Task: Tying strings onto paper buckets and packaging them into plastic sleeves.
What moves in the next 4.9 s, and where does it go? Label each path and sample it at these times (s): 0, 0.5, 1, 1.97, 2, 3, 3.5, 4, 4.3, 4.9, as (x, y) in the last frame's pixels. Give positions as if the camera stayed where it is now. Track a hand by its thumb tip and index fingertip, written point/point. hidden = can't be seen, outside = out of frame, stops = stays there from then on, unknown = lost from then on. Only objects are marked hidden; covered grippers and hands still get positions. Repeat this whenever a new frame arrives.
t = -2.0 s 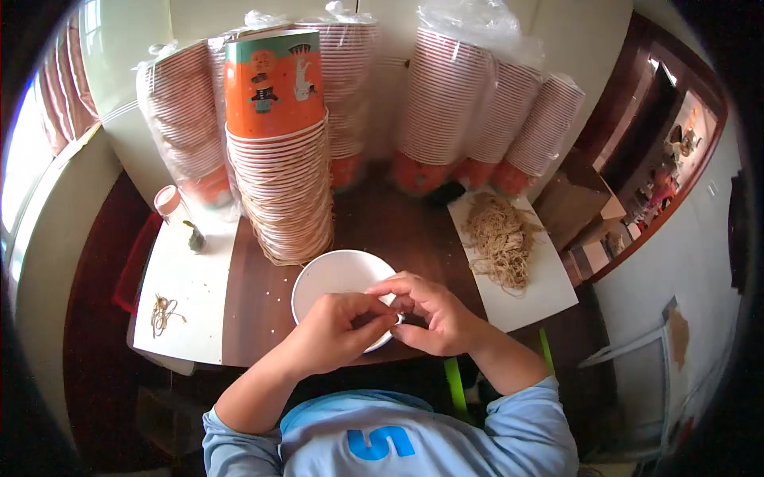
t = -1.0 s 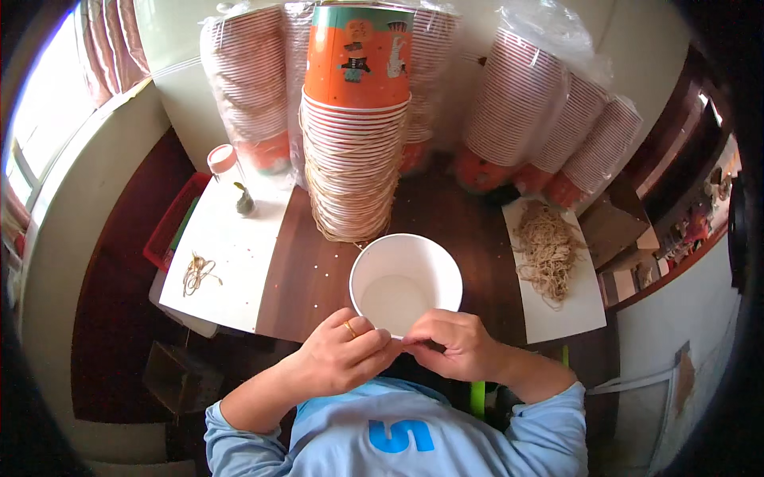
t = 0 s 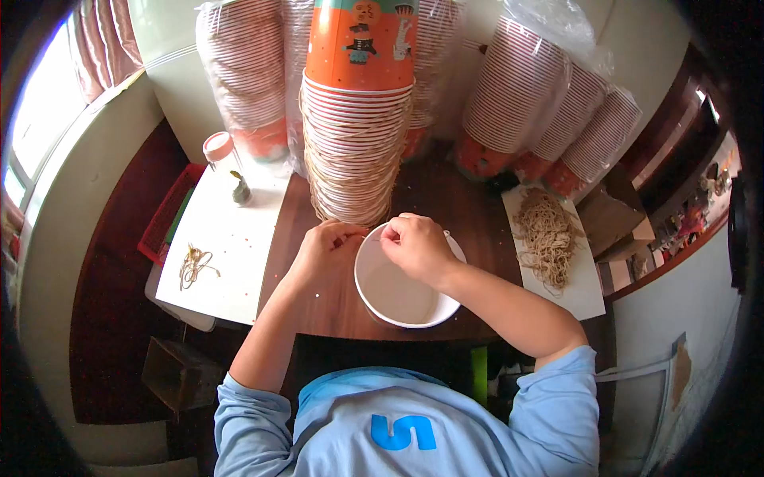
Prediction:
orange paper bucket with white interior: (408, 277) (409, 278) (409, 276) (410, 278) (410, 278) (413, 273) (405, 251) (384, 251) (381, 250) (371, 245)
piece of tan twine: (375, 237) (376, 236) (379, 238) (377, 238) (377, 237) (378, 280) (375, 290) (372, 302) stops
left hand: (356, 238)/(361, 232) (364, 243)/(371, 233) (361, 238)/(368, 232) (361, 241)/(369, 233) (362, 241)/(368, 233) (340, 261)/(346, 268) (359, 303)/(363, 304) (365, 323)/(365, 316) (364, 324)/(362, 304) (362, 308)/(361, 301)
right hand: (385, 238)/(390, 240) (382, 236)/(386, 239) (390, 235)/(395, 238) (387, 236)/(393, 239) (386, 236)/(393, 239) (409, 348)/(403, 338) (378, 333)/(376, 329) (372, 318)/(375, 311) (372, 319)/(377, 311) (379, 307)/(379, 302)

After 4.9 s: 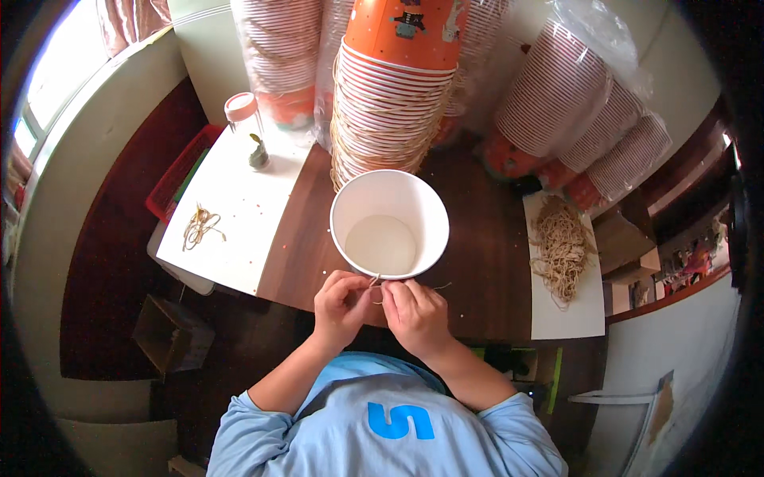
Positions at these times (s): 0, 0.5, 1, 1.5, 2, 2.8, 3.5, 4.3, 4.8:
orange paper bucket with white interior: (389, 228) (364, 227) stops
left hand: (370, 291)/(370, 285) (363, 290)/(370, 293) (368, 295)/(368, 297) (364, 297)/(361, 289) (362, 301)/(364, 289) (356, 296)/(359, 294) (364, 294)/(364, 288) (362, 296)/(364, 291) (357, 298)/(360, 301)
right hand: (388, 293)/(389, 288) (381, 284)/(371, 283) (376, 292)/(375, 287) (385, 289)/(374, 288) (382, 291)/(372, 289) (374, 288)/(368, 285) (376, 290)/(375, 287) (379, 286)/(382, 286) (381, 285)/(384, 285)

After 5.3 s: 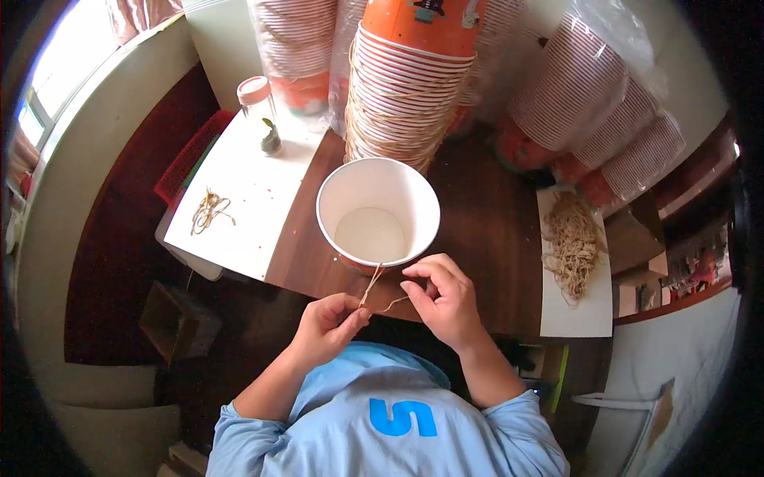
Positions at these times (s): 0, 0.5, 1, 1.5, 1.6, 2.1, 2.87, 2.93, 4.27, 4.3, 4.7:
orange paper bucket with white interior: (377, 217) (379, 219) (387, 232) (443, 234) (443, 234) (443, 234) (443, 234) (443, 234) (437, 237) (435, 240) (423, 254)
piece of tan twine: (372, 290) (379, 302) (403, 299) (396, 291) (404, 292) (402, 262) (389, 262) (391, 262) (461, 210) (461, 210) (460, 225)
left hand: (367, 312)/(369, 313) (375, 338)/(378, 336) (366, 351)/(374, 340) (346, 296)/(341, 292) (378, 287)/(377, 281) (353, 269)/(350, 288) (382, 239)/(400, 260) (380, 243)/(394, 264) (391, 203)/(392, 184) (391, 205)/(393, 189) (387, 207)/(389, 203)
right hand: (405, 285)/(408, 273) (388, 289)/(383, 280) (435, 273)/(435, 266) (452, 292)/(457, 221) (403, 312)/(402, 239) (451, 265)/(448, 266) (404, 264)/(394, 249) (409, 264)/(400, 251) (463, 204)/(466, 200) (461, 208)/(465, 204) (462, 221)/(465, 221)

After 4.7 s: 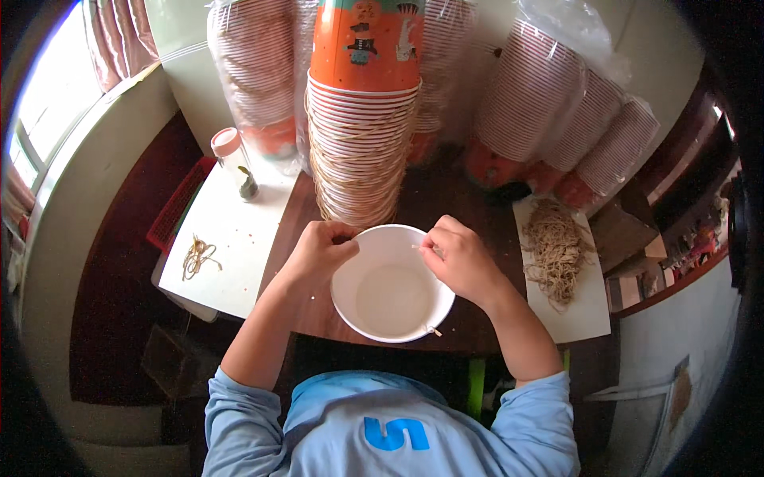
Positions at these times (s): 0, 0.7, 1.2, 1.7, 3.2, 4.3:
orange paper bucket with white interior: (393, 284) (391, 290) (389, 294) (396, 292) (404, 294) (405, 294)
piece of tan twine: (424, 252) (420, 256) (415, 257) (413, 252) (356, 285) (354, 284)
left hand: (353, 243)/(356, 239) (366, 242)/(351, 244) (356, 248)/(351, 247) (358, 270)/(359, 250) (337, 286)/(346, 282) (341, 290)/(347, 284)
right hand: (425, 248)/(428, 247) (423, 253)/(426, 250) (417, 255)/(419, 252) (415, 250)/(418, 248) (363, 284)/(362, 283) (359, 285)/(359, 283)

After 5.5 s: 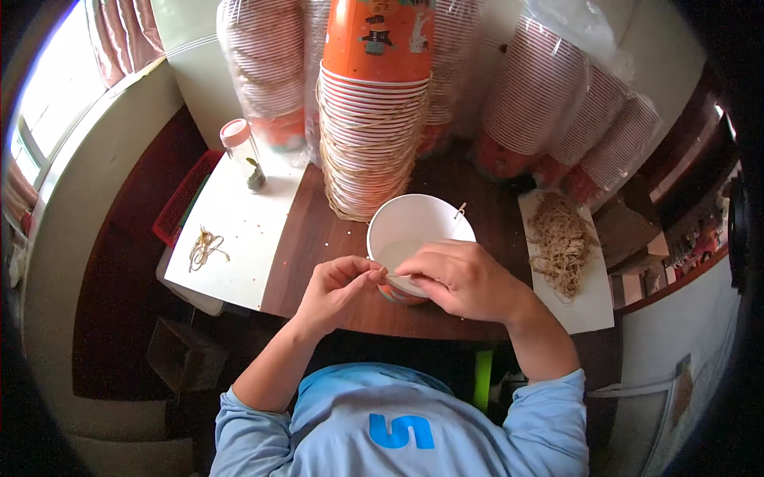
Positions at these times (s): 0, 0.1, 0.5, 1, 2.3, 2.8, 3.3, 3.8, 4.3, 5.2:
orange paper bucket with white interior: (418, 248) (419, 247) (416, 252) (416, 252) (393, 243) (371, 240) stops
piece of tan twine: (392, 275) (391, 283) (381, 264) (376, 282) (373, 290) (365, 292) (357, 290) (360, 290) stops
left hand: (375, 277)/(382, 275) (381, 281)/(386, 275) (373, 285)/(370, 283) (370, 287)/(368, 284) (363, 298)/(360, 294) (358, 301)/(354, 298) (354, 305)/(349, 302) (357, 307)/(353, 301) (360, 309)/(355, 301) (353, 305)/(352, 303)
right hand: (415, 285)/(409, 275) (407, 285)/(398, 276) (400, 252)/(398, 242) (392, 295)/(388, 286) (391, 306)/(390, 298) (377, 304)/(368, 297) (371, 300)/(356, 293) (374, 298)/(364, 298) (374, 302)/(362, 301) (371, 303)/(366, 302)

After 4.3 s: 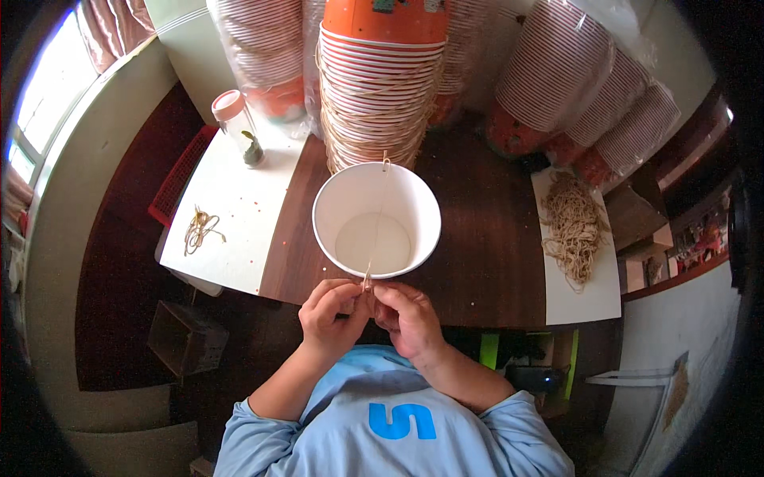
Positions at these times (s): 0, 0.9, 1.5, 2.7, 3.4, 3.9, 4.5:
orange paper bucket with white interior: (376, 223) (376, 223) (366, 221) (378, 228) (409, 239) (379, 207) outside
piece of tan twine: (368, 275) (369, 276) (369, 274) (348, 276) (350, 290) (451, 285) hidden
left hand: (365, 295)/(359, 288) (356, 290)/(356, 288) (355, 290)/(357, 289) (324, 314)/(322, 318) (330, 308)/(324, 313) (323, 283)/(339, 220) outside
right hand: (380, 288)/(367, 287) (376, 289)/(371, 287) (385, 284)/(382, 279) (379, 297)/(373, 278) (445, 195)/(457, 163) (475, 265)/(471, 225) outside

